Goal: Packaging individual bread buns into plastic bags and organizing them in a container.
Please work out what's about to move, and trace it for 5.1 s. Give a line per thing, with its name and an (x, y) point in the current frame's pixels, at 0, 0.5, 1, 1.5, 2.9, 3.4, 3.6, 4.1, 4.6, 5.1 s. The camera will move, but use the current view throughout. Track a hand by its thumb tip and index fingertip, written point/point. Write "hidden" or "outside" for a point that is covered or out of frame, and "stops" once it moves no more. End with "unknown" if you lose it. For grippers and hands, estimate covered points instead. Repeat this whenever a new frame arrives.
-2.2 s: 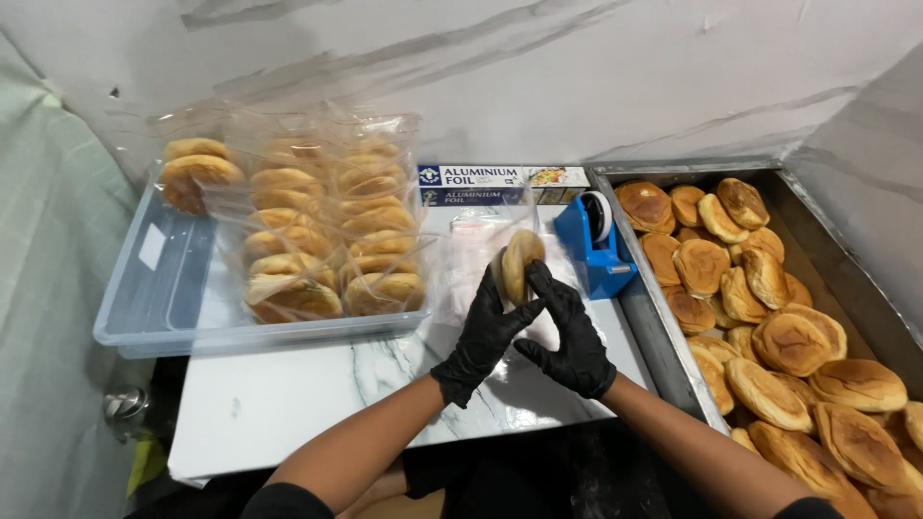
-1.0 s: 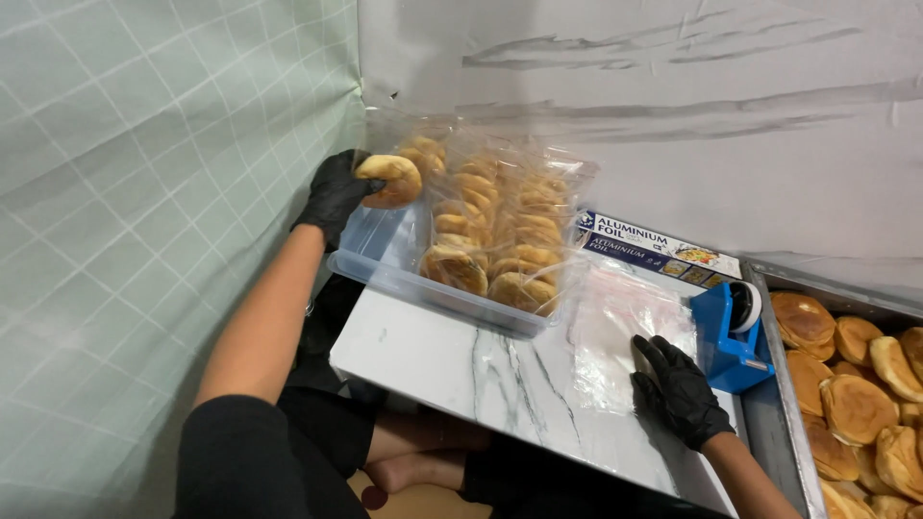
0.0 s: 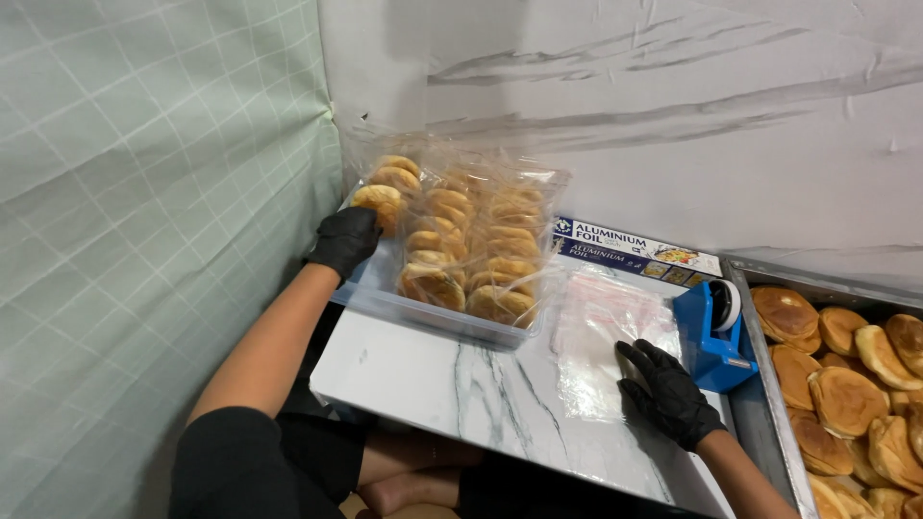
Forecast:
clear plastic bag: hidden hidden (611, 369) (611, 369) (618, 373) (633, 367) (636, 366) (636, 377) (638, 380) (642, 384)
left hand: (380, 213)/(367, 217) (383, 192)/(378, 188) (600, 368)/(602, 354) (602, 335)/(608, 305) (628, 340)/(622, 317) (621, 336)/(624, 321) (619, 345)/(620, 331) (626, 356)/(623, 325) (619, 345)/(624, 341) (616, 340)/(614, 353)
right hand: (625, 384)/(620, 343) (624, 387)/(619, 345) (622, 379)/(619, 348) (624, 377)/(634, 335) (633, 369)/(635, 361) (679, 347)/(711, 319) (667, 349)/(673, 327) (679, 349)/(673, 348) (686, 346)/(680, 353) (690, 343)/(689, 357)

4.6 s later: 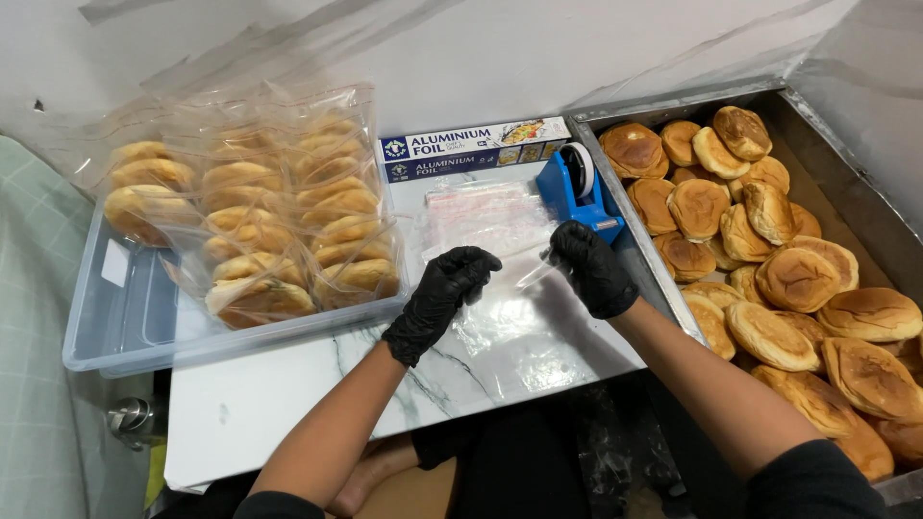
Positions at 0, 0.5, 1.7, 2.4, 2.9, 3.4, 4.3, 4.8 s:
round golden-brown bun: (772, 336) (772, 336) (772, 336) (772, 336) (772, 336) (773, 354) (740, 276) (761, 266)
left hand: (489, 265)/(493, 257) (484, 260)/(489, 274) (454, 233)/(483, 225) (477, 260)/(481, 268) (473, 264)/(470, 260) (473, 265)/(475, 261) stops
right hand: (552, 233)/(549, 242) (552, 232)/(556, 247) (566, 224)/(556, 221) (545, 244)/(538, 261) (616, 205)/(613, 193) (707, 349)/(728, 307) (731, 271)/(759, 250) (777, 254)/(800, 242)

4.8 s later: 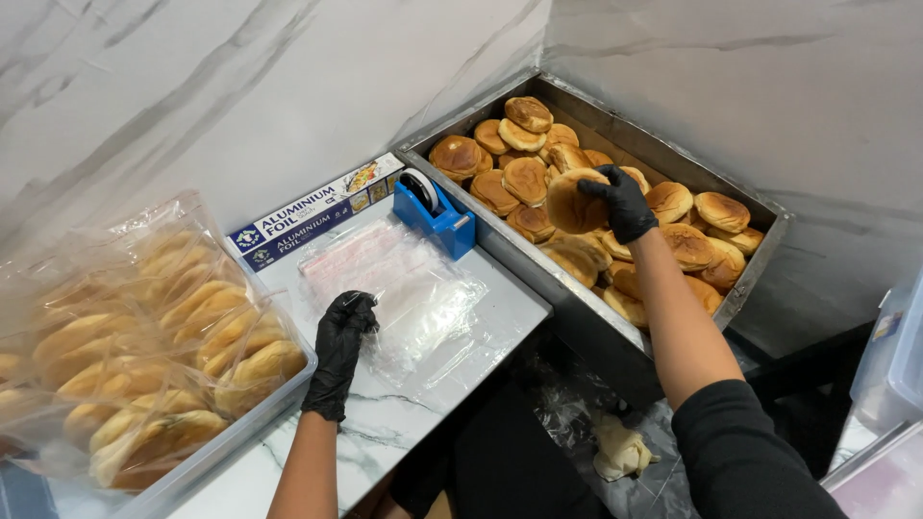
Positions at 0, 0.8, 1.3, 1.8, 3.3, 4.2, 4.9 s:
clear plastic bag: (420, 320) (420, 317) (416, 313) (417, 311) (408, 320) (406, 340) (400, 335)
round golden-brown bun: (577, 200) (585, 221) (593, 155) (388, 208) (404, 308) (400, 331) (392, 326)
left hand: (368, 303)/(368, 294) (366, 302)/(366, 293) (358, 296)/(360, 287) (367, 295)/(381, 291) (366, 293)/(362, 294) (366, 291)/(362, 295) (368, 296)/(349, 306)
right hand: (581, 187)/(591, 173) (579, 213)/(590, 195) (591, 151)/(603, 136) (393, 199)/(392, 170) (383, 292)/(360, 282) (384, 317)/(374, 302) (379, 274)/(375, 271)

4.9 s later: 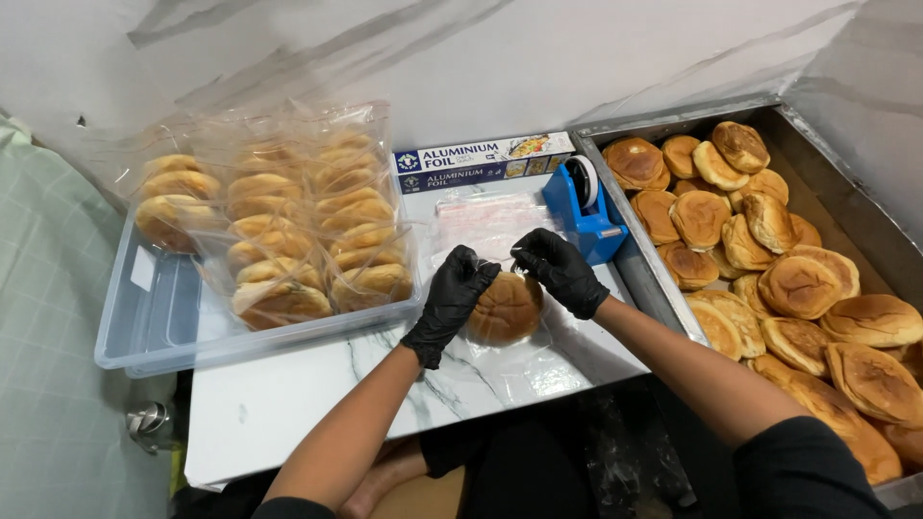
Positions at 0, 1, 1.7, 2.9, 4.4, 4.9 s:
clear plastic bag: (505, 317) (525, 321) (505, 328) (524, 270) (511, 251) (512, 243)
round golden-brown bun: (503, 307) (524, 310) (517, 333) (511, 256) (496, 239) (498, 238)
left hand: (492, 267)/(471, 267) (493, 268)/(491, 253) (497, 274)/(498, 253) (498, 255)/(502, 237) (518, 314)/(512, 286) (518, 269)/(500, 242)
right hand: (514, 252)/(511, 247) (521, 270)/(516, 249) (512, 291)/(512, 273) (561, 207)/(548, 213) (515, 265)/(522, 250) (535, 276)/(529, 233)

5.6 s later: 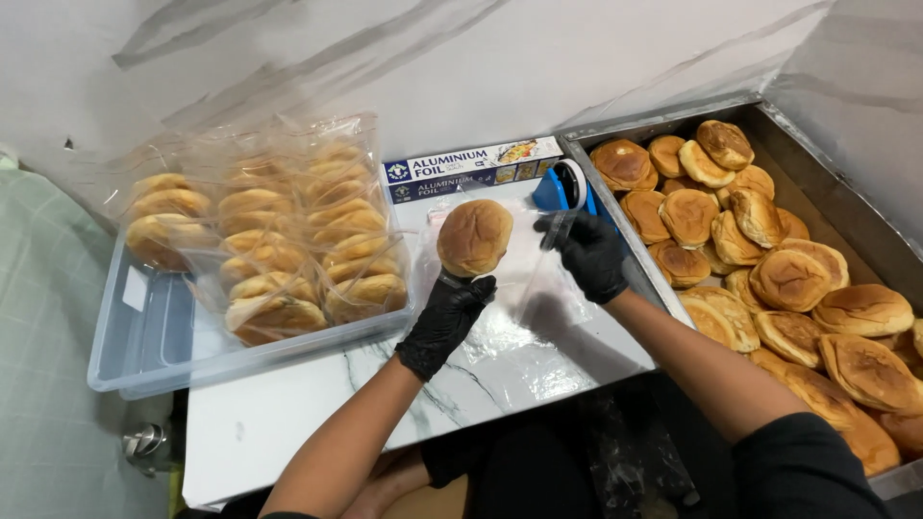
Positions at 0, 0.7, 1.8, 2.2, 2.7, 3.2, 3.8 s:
clear plastic bag: (498, 252) (519, 262) (488, 237) (488, 235) (474, 221) (514, 231) (495, 264)
round golden-brown bun: (475, 238) (502, 248) (491, 248) (498, 254) (479, 241) (502, 245) (487, 276)
left hand: (499, 273)/(484, 239) (480, 254)/(495, 253) (495, 271)/(482, 245) (499, 267)/(488, 248) (472, 257)/(454, 229) (518, 290)/(470, 238) (494, 288)/(476, 271)
right hand: (544, 231)/(543, 221) (550, 224)/(541, 214) (538, 224)/(537, 219) (530, 233)/(528, 229) (518, 242)/(510, 229) (509, 243)/(509, 233) (519, 261)/(501, 253)

